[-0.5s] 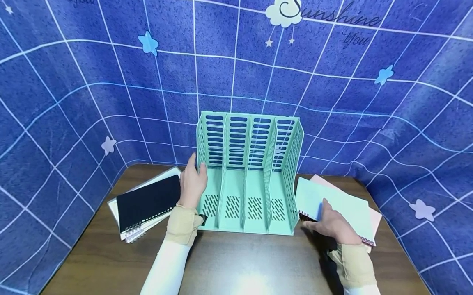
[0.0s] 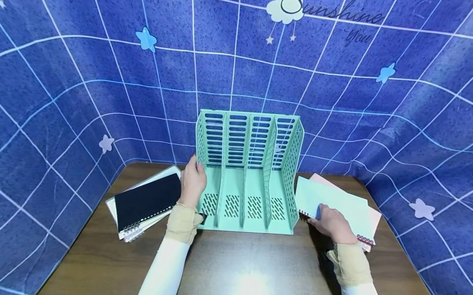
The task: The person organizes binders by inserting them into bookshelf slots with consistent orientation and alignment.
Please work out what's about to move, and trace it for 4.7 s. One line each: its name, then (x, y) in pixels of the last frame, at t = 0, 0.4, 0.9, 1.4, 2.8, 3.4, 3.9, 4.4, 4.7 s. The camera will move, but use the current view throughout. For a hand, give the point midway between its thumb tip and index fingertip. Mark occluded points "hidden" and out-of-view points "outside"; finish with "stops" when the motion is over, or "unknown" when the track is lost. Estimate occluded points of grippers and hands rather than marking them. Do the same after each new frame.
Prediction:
light blue notebook with red rings: (336, 205) (335, 204) (338, 195) (337, 178) (284, 164) (278, 165) (278, 166) (280, 165) (279, 169)
right hand: (311, 217) (314, 217) (327, 206) (348, 192) (284, 180) (272, 179) (271, 177) (275, 169) (301, 165)

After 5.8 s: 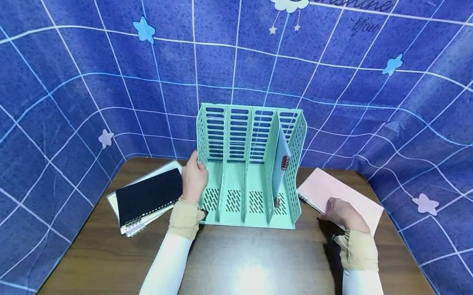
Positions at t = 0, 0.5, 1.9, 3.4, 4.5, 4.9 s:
pink notebook: (341, 198) (344, 200) (346, 194) (369, 152) (292, 159) (290, 160)
right hand: (321, 213) (323, 212) (334, 205) (360, 185) (287, 175) (282, 177)

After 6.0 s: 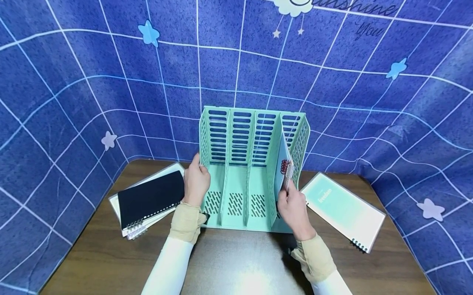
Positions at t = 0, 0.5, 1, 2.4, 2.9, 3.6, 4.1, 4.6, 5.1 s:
translucent mint notebook with black rings: (344, 211) (344, 211) (344, 211) (344, 211) (344, 211) (344, 211) (349, 211) (352, 211) (345, 188)
right hand: (278, 189) (279, 187) (277, 182) (317, 169) (316, 184) (303, 199) (302, 206) (309, 202) (330, 187)

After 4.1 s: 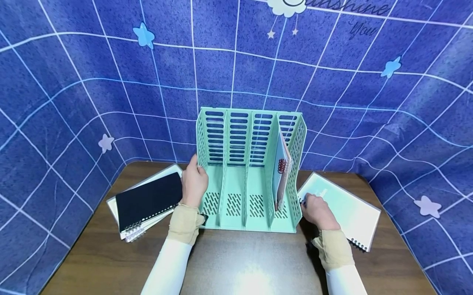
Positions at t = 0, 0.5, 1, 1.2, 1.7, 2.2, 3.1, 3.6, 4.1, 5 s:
translucent mint notebook with black rings: (341, 209) (344, 209) (335, 187) (334, 178) (345, 175) (343, 172) (360, 160) (374, 158) (361, 151) (314, 152)
right hand: (300, 206) (307, 201) (327, 186) (335, 182) (356, 176) (367, 175) (391, 175) (411, 186) (396, 179) (330, 164)

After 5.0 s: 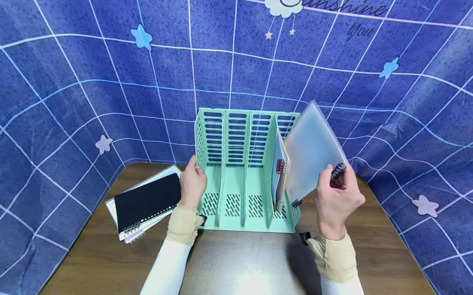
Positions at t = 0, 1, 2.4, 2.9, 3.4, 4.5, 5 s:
translucent mint notebook with black rings: (310, 154) (292, 162) (286, 165) stops
right hand: (328, 165) (296, 164) (280, 170) (280, 170) (280, 170) (281, 169) (297, 168)

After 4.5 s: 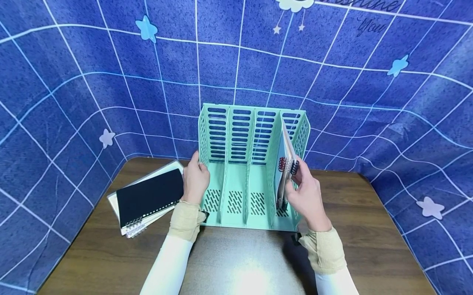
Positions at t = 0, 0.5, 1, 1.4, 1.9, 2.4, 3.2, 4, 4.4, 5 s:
left hand: (198, 157) (198, 157) (198, 158) (198, 158) (199, 155) (178, 149) (172, 193) (172, 205) (170, 200) (149, 180)
right hand: (286, 168) (302, 167) (298, 171) (291, 176) stops

